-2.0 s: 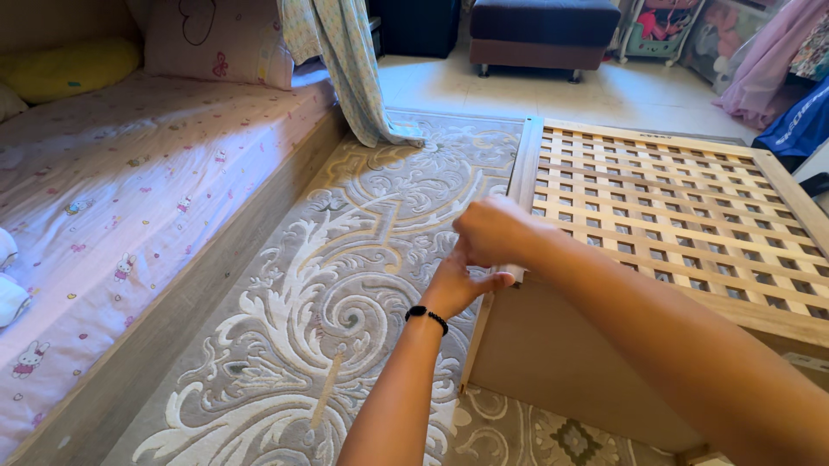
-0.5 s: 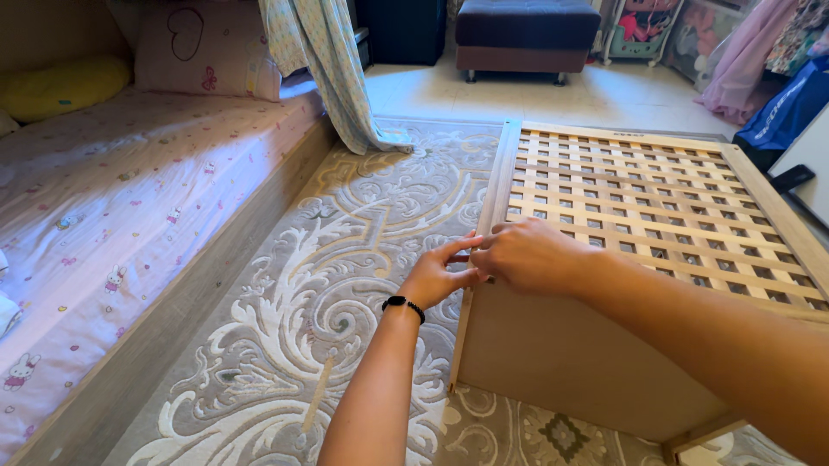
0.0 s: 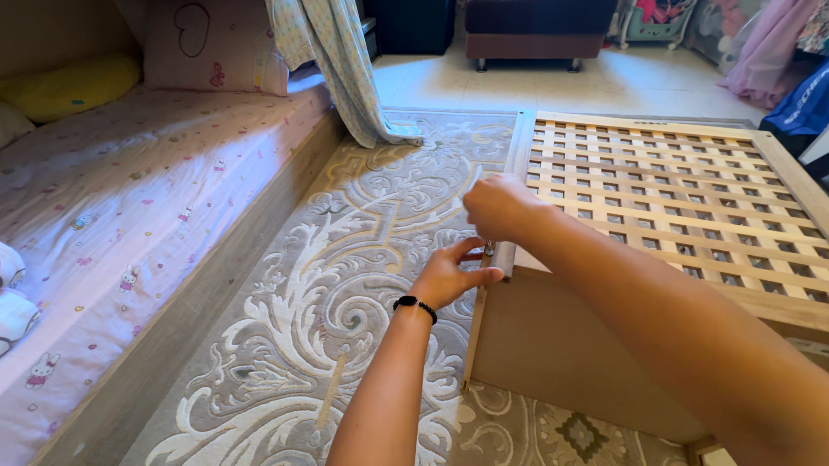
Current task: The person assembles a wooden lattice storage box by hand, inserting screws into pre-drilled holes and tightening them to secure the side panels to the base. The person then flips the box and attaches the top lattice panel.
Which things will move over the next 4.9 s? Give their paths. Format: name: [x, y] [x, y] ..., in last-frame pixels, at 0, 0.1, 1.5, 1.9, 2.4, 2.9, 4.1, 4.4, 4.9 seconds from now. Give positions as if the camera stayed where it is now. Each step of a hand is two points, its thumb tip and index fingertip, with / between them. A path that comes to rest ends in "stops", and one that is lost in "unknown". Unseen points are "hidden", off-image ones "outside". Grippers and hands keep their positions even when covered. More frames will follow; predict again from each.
right hand: [482, 230]/[489, 224] [470, 234]/[480, 228] [527, 232]/[533, 233] [463, 253]/[461, 237] [500, 219]/[513, 218] [525, 253]/[533, 254] [474, 259]/[475, 254] [514, 222]/[530, 226] [516, 267]/[513, 261]

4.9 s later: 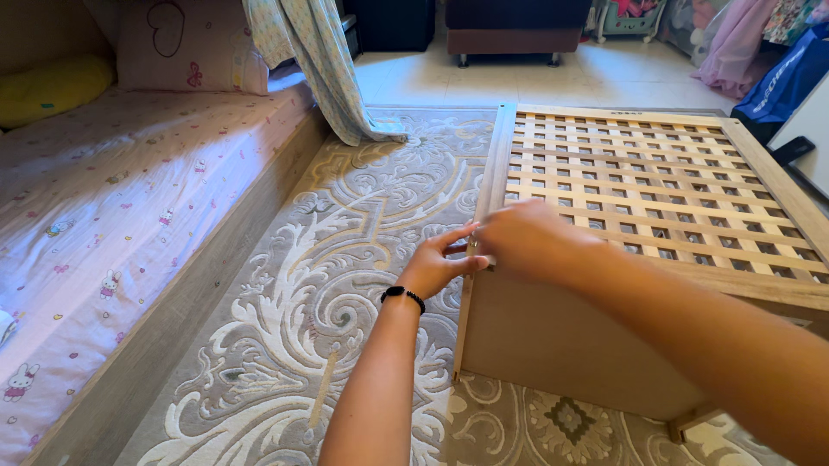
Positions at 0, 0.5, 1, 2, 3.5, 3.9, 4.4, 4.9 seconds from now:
metal allen key: [485, 221] [481, 219] [478, 216] hidden [584, 221] [703, 307] hidden hidden
long silver screw: [473, 245] [471, 242] [469, 240] hidden hidden outside outside outside
left hand: [482, 264]/[477, 230] [485, 266]/[476, 236] [484, 264]/[474, 226] [479, 264]/[471, 234] [490, 203]/[478, 201] [708, 286]/[685, 284] outside outside
right hand: [501, 257]/[498, 251] [446, 214]/[449, 214] [485, 200]/[485, 198] [445, 237]/[435, 215] [591, 226]/[584, 223] [679, 311]/[681, 289] outside outside

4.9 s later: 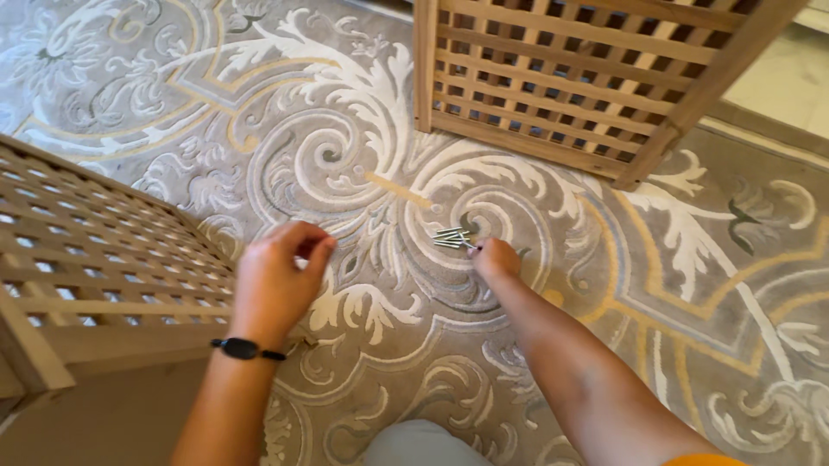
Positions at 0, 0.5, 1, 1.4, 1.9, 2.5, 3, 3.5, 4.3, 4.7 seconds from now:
long silver screw: [470, 247] hidden hidden hidden hidden hidden hidden [456, 313] hidden hidden
left hand: [331, 239]/[323, 238] [328, 225]/[318, 224] outside outside outside outside outside outside outside outside
right hand: [471, 252]/[477, 253] [430, 221]/[442, 222] outside/[16, 202] [17, 152]/[67, 112] [29, 121]/[102, 78] outside/[39, 55] outside outside [664, 133]/[704, 146] [655, 128]/[693, 142]

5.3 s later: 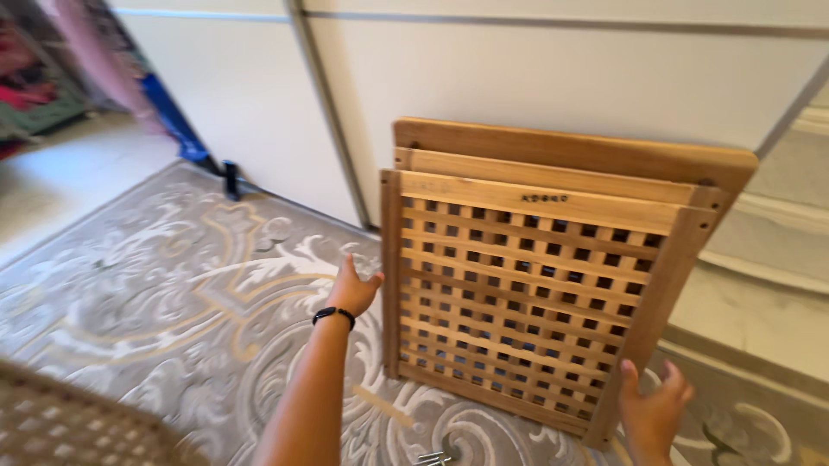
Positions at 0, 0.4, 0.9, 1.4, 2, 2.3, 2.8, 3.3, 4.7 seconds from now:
left hand: [381, 274]/[346, 253] [163, 333]/[118, 296] outside outside outside outside outside unknown
right hand: [625, 365]/[669, 366] [443, 359]/[456, 336] [156, 407]/[204, 382] [166, 397]/[194, 381] [166, 464]/[173, 434] outside/[198, 446] outside/[196, 451] outside/[174, 453] outside

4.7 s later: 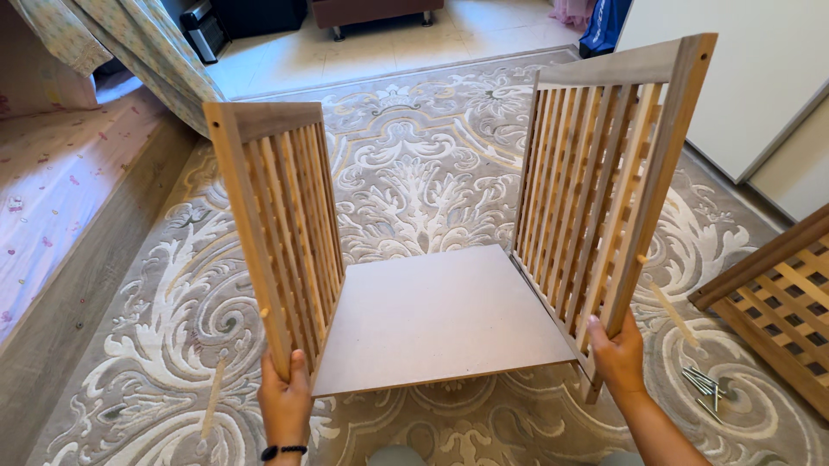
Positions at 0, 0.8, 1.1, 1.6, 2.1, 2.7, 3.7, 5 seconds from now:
wooden lattice side panel: [589, 207] [625, 256] [633, 249] [626, 209] [531, 222] [448, 270] [465, 270] outside
wooden lattice side panel: [285, 233] [268, 290] [269, 307] [286, 311] [269, 335] [295, 330] [295, 335] hidden
brown fibreboard base panel: [434, 317] [435, 344] [431, 352] stops
left hand: [298, 354]/[284, 343] [294, 415]/[287, 408] [296, 440]/[284, 430] [272, 422]/[211, 376] [222, 315]/[248, 251] [286, 225]/[293, 150] [344, 192]/[329, 151] [362, 225]/[358, 219]
right hand: [591, 316]/[598, 306] [589, 389]/[594, 394] [623, 369]/[630, 366] [648, 311]/[648, 308] [574, 325]/[574, 319] [528, 357]/[529, 341] [510, 197]/[536, 140] outside

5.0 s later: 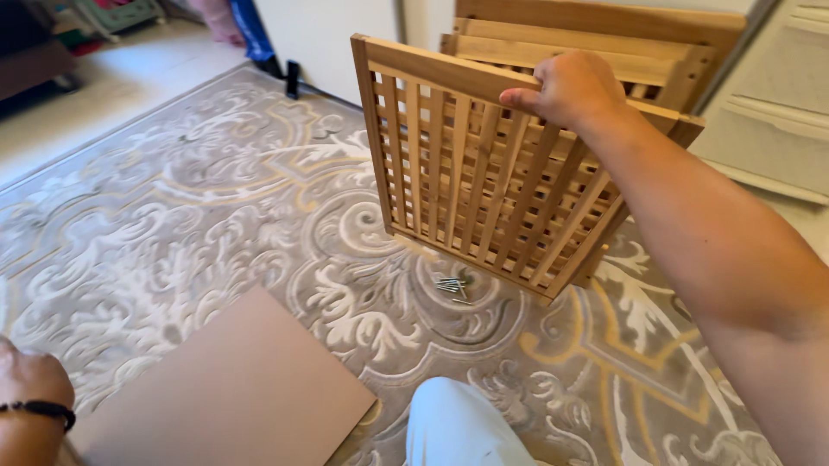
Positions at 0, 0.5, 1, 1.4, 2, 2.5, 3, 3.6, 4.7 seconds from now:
wooden lattice side panel: [499, 175] [522, 184] [482, 187] [482, 187] [482, 187] [482, 187] [482, 187] [482, 187] hidden
wooden lattice side panel: hidden hidden outside outside outside outside [16, 344] [497, 210] [485, 215]
left hand: [54, 363]/[45, 359] [95, 352]/[88, 343] [40, 367]/[32, 351] outside outside outside outside [441, 137]/[442, 110] [190, 367]/[168, 353]
right hand: [498, 103]/[550, 97] [528, 109]/[572, 112] [526, 93]/[546, 85] [429, 119]/[431, 103] [7, 370]/outside outside [64, 239]/[111, 197] [543, 136]/[545, 140] unknown

